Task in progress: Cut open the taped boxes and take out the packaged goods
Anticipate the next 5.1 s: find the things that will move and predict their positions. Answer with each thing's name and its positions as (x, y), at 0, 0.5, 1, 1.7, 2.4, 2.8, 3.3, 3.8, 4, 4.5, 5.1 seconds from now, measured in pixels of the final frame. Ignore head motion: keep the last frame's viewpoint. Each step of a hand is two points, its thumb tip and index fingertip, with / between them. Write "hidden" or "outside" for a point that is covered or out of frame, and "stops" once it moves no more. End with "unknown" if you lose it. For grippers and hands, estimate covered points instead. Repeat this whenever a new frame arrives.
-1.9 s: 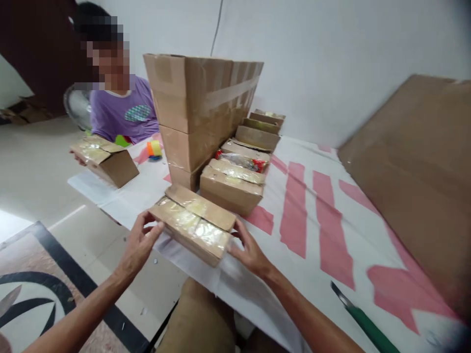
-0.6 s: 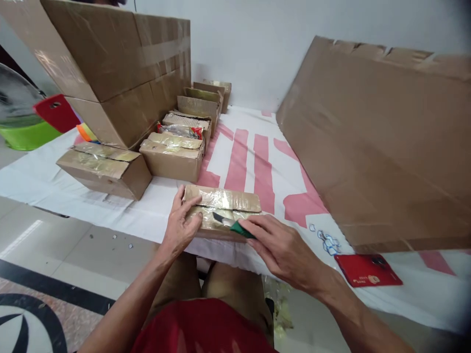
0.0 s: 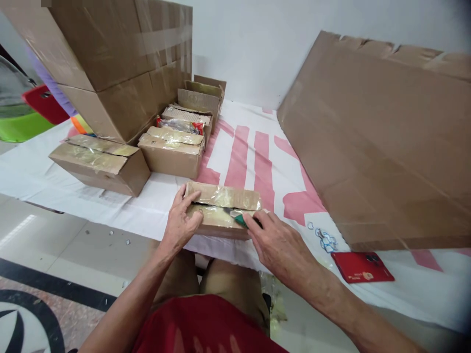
small taped cardboard box: (221, 210) (227, 212) (224, 212) (230, 225) (228, 218) (226, 214) (255, 176) (263, 177) stops
green utility knife: (240, 219) (289, 229) (295, 241) stops
red snack packet: hidden hidden hidden (220, 216) (228, 206) (295, 175) (269, 196) (241, 218) (224, 225) (232, 210) (269, 132)
left hand: (196, 212)/(200, 194) (195, 213)/(182, 191) (194, 220)/(198, 201) (187, 244)/(199, 244) (184, 233)/(194, 232) (199, 225)/(177, 200) (235, 188)/(224, 175) (218, 214)/(222, 208) (211, 227)/(203, 208) (213, 213)/(194, 186) (228, 135)/(230, 119)
right hand: (258, 227)/(246, 215) (293, 237)/(289, 225) (241, 229)/(236, 218) (245, 225)/(235, 207) (236, 196)/(234, 204) (304, 179)/(299, 178) unknown

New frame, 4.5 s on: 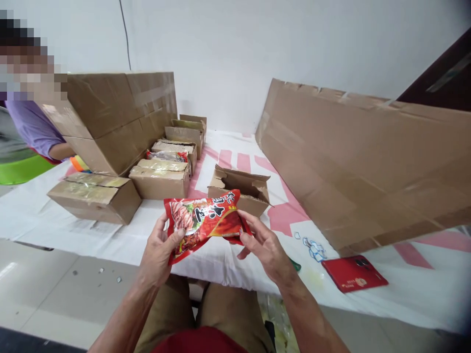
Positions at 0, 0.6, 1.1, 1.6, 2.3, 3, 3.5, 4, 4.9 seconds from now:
small taped cardboard box: (240, 189) (240, 189) (240, 189) (240, 189) (240, 189) (240, 189) (240, 189) (241, 194) (228, 207)
red snack packet: (205, 223) (226, 158) (236, 128) (190, 205) (162, 194) (170, 182) (172, 173) (172, 166) (172, 166)
left hand: (190, 227)/(177, 206) (199, 162)/(200, 150) (201, 132)/(207, 118) (165, 208)/(159, 192) (161, 214)/(150, 199) (181, 192)/(167, 177) (183, 187)/(171, 169) (222, 194)/(216, 183) (204, 203)/(198, 195)
right hand: (240, 229)/(236, 212) (252, 166)/(250, 155) (266, 138)/(263, 131) (213, 217)/(225, 187) (179, 205)/(182, 198) (191, 209)/(188, 203) (190, 211)/(184, 207) (268, 210)/(277, 196) (253, 195)/(247, 194)

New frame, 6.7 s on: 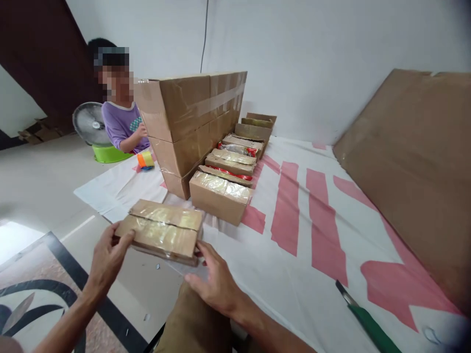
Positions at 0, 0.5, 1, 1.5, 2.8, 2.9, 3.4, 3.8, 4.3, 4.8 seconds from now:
small taped cardboard box: (162, 231) (277, 276) (274, 275) (274, 275) (276, 274) (278, 277) (281, 278) (279, 280) (285, 299) (277, 278)
green utility knife: (366, 322) (366, 322) (366, 322) (383, 348) (294, 300) (304, 305) outside (386, 341) outside outside
left hand: (133, 228)/(129, 223) (220, 249)/(224, 247) (240, 205)/(236, 197) (242, 225)/(237, 211) (244, 257)/(250, 243) (245, 258)/(250, 243) (244, 258)/(232, 228) (239, 270)/(231, 246) (233, 283)/(238, 279) (231, 278)/(238, 279)
right hand: (187, 277)/(190, 243) (351, 331)/(324, 297) (374, 352)/(343, 319) outside/(384, 345) (311, 326)/(294, 292) (323, 326)/(305, 294) outside (375, 338)/(360, 315) outside (295, 284)/(288, 251)

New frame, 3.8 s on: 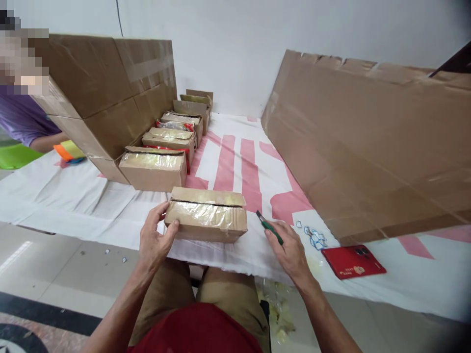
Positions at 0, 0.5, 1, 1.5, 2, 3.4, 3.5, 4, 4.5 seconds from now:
small taped cardboard box: (207, 215) (205, 222) (206, 214) (209, 216) (211, 216) (218, 196) (226, 184) (230, 171) (230, 171)
green utility knife: (270, 227) (282, 238) stops
green and white drink carton: hidden (205, 219) (205, 219) (205, 219) (205, 219) (258, 190) (271, 204) (242, 215) (206, 217)
left hand: (177, 218)/(171, 204) (175, 229)/(178, 225) (174, 227)/(178, 225) (176, 228)/(181, 224) (178, 227)/(182, 223) (204, 208)/(194, 194) (209, 196)/(198, 181) (208, 216)/(202, 199) (186, 215)/(190, 207)
right hand: (268, 230)/(264, 222) (254, 255)/(243, 249) (217, 213)/(214, 194) (234, 209)/(229, 209) (252, 205)/(254, 201) (258, 196)/(257, 185) (272, 203)/(268, 194) (245, 226)/(242, 207) (228, 240)/(231, 196)

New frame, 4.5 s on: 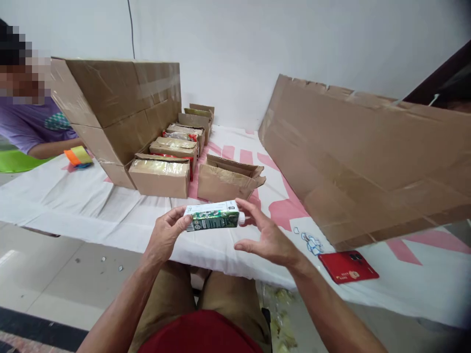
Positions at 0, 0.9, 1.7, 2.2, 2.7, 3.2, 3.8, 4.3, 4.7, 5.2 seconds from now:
small taped cardboard box: (160, 176) (160, 176) (160, 176) (160, 176) (168, 163) stops
small taped cardboard box: (229, 180) (229, 180) (229, 180) (229, 180) (229, 180) (229, 180) (229, 180) (232, 178) (225, 205) (220, 221)
green and white drink carton: (213, 216) (180, 179) (159, 197) (163, 195) (168, 186) (169, 181) (166, 182) stops
left hand: (194, 214)/(196, 209) (156, 185)/(156, 171) (148, 206)/(143, 197) (158, 200)/(151, 188) (163, 190)/(156, 178) (166, 187)/(155, 174) (172, 195)/(165, 182) (162, 192)/(149, 182) (203, 207)/(183, 183) (176, 205)/(186, 209)
right hand: (232, 238)/(234, 198) (197, 189)/(202, 165) (181, 207)/(184, 197) (177, 202)/(188, 184) (179, 193)/(192, 178) (180, 191)/(191, 177) (254, 209)/(269, 194) (245, 193)/(263, 164) (243, 223)/(263, 187) (277, 230)/(265, 197)

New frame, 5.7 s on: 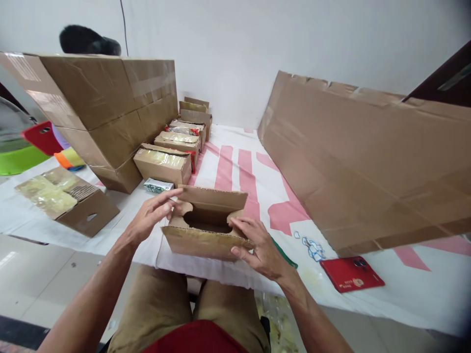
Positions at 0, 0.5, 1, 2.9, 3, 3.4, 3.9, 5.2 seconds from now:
small taped cardboard box: (208, 225) (210, 226) (202, 236) (163, 167) (159, 170) stops
cardboard box with yellow tape and torn top: (68, 200) (68, 200) (68, 200) (68, 200) (68, 200) (68, 200) (88, 202) (201, 219)
left hand: (172, 206)/(181, 193) (176, 226)/(173, 216) (164, 228)/(170, 229) (174, 186)/(156, 176) (172, 191)/(157, 179) (36, 181)/(19, 170) (38, 193)/(48, 198) (181, 213)/(176, 201)
right hand: (235, 249)/(229, 221) (241, 251)/(250, 214) (232, 268)/(243, 215) unknown

